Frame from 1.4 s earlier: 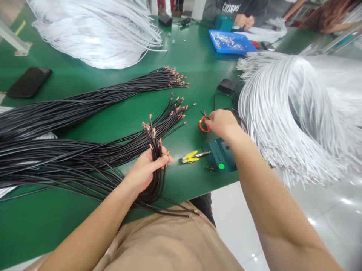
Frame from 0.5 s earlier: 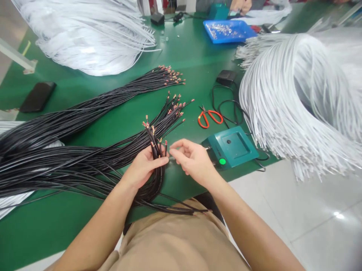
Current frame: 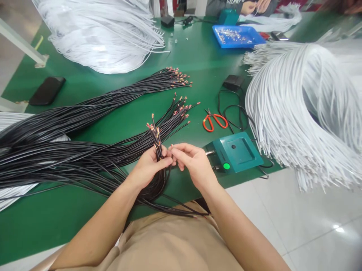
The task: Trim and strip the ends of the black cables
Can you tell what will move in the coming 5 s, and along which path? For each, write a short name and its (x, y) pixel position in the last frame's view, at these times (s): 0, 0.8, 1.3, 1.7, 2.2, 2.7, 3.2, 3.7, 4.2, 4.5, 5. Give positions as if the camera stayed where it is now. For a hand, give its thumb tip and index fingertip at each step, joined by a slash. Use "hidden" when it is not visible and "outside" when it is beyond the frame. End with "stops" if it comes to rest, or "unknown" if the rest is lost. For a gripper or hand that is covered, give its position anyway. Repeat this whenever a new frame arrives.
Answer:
left hand: (174, 159)/(164, 157) (176, 165)/(174, 157) (177, 165)/(170, 158) (171, 168)/(168, 155) (171, 169)/(169, 155) (169, 158)/(168, 150) (174, 161)/(162, 156) (173, 160)/(160, 157) (166, 150)/(169, 149) (172, 158)/(171, 153) (169, 154)/(158, 152)
right hand: (172, 149)/(169, 150) (175, 151)/(176, 151) (172, 151)/(170, 151) (182, 158)/(178, 170) (167, 162)/(169, 164) (181, 194)/(184, 201) (166, 153)/(170, 152) (175, 143)/(168, 149) (172, 170)/(170, 180) (173, 142)/(174, 142) (165, 148)/(166, 151)

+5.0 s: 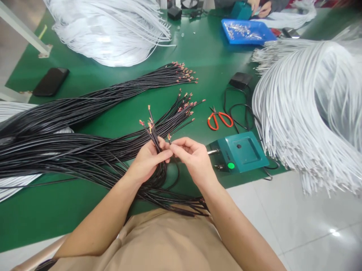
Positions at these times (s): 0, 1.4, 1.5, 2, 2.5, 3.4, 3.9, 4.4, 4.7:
left hand: (174, 151)/(162, 149) (170, 145)/(167, 142) (168, 144)/(164, 142) (167, 145)/(156, 146) (168, 144)/(168, 139) (178, 157)/(164, 156) (178, 158)/(163, 157) (175, 152)/(164, 151) (174, 152)/(161, 151)
right hand: (171, 145)/(171, 148) (171, 146)/(173, 150) (169, 149)/(172, 152) (164, 152)/(167, 156) (187, 168)/(175, 195) (177, 137)/(175, 140) (174, 141)/(175, 143) (175, 141)/(176, 144) (171, 143)/(172, 143)

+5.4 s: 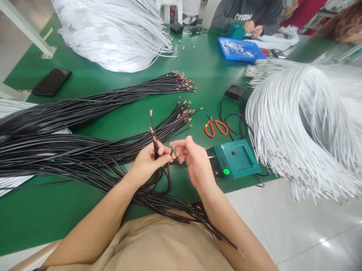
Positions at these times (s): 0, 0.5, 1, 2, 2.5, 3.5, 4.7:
left hand: (172, 156)/(159, 155) (173, 157)/(160, 157) (174, 158)/(161, 158) (174, 157)/(162, 155) (171, 159)/(168, 148) (175, 161)/(162, 153) (163, 146)/(164, 138)
right hand: (185, 138)/(170, 146) (170, 151)/(172, 152) (172, 151)/(174, 153) (170, 146)/(169, 147) (176, 143)/(178, 146) (169, 152)/(170, 153) (161, 154)/(168, 159)

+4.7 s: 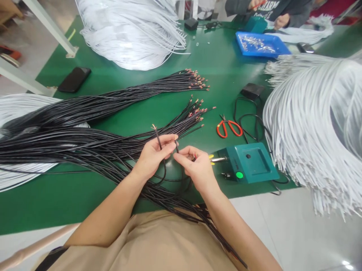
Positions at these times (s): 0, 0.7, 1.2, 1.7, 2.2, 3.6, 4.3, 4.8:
bunch of black cables: (154, 194) (158, 200) (185, 217) (155, 197) stops
bunch of black cables: (130, 148) (130, 148) (130, 148) (136, 146) (136, 146) (149, 147) (136, 157) (136, 158)
left hand: (175, 145)/(176, 137) (176, 147)/(180, 144) (190, 218)/(200, 206) (185, 144)/(178, 126) (167, 113)/(157, 102) (208, 129)/(220, 114) (189, 150)/(187, 138) (191, 157)/(184, 152)
right hand: (173, 153)/(179, 158) (177, 168)/(184, 171) (220, 218)/(205, 206) (168, 194)/(166, 193) (170, 191)/(169, 193) (167, 191)/(166, 192) (185, 161)/(186, 168) (187, 161)/(187, 167)

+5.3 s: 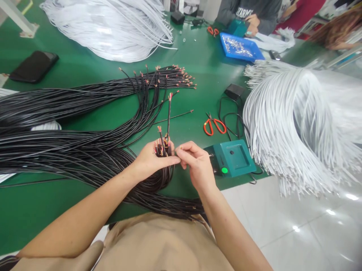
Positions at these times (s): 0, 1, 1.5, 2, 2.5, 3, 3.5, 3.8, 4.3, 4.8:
left hand: (181, 159)/(171, 154) (178, 158)/(172, 153) (180, 161)/(171, 156) (179, 161)/(173, 157) (176, 157)/(171, 152) (177, 160)/(171, 155) (170, 145)/(171, 146) (171, 149)/(166, 146) (176, 163)/(168, 152) (178, 162)/(174, 158)
right hand: (177, 149)/(178, 152) (178, 151)/(179, 152) (176, 152)/(177, 151) (184, 149)/(180, 157) (196, 143)/(177, 148) (182, 151)/(182, 155) (167, 165)/(172, 166) (173, 164)/(176, 164) (177, 157)/(175, 157) (182, 159)/(186, 160)

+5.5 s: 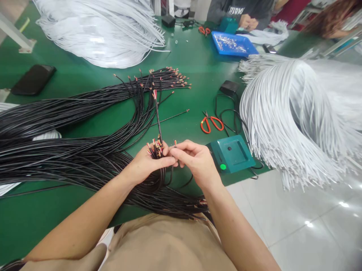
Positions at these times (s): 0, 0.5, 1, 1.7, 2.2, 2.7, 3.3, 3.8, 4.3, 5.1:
red-handled scissors: (211, 123) (211, 123) (211, 123) (207, 119) (192, 164) (191, 164) (206, 128) (203, 126) stops
left hand: (175, 160)/(163, 156) (174, 158)/(162, 156) (175, 161)/(169, 155) (173, 154)/(175, 144) (175, 158)/(176, 146) (175, 158)/(177, 146) (174, 156)/(173, 139) (172, 154)/(170, 134) (169, 152)/(170, 141) (169, 152)/(162, 147)
right hand: (173, 148)/(172, 152) (175, 147)/(172, 142) (190, 130)/(182, 140) (207, 123)/(206, 119) (188, 162)/(194, 160) (189, 161)/(196, 161) (200, 128)/(209, 128) (165, 147)/(168, 150) (173, 145)/(177, 149) (170, 139)/(170, 144)

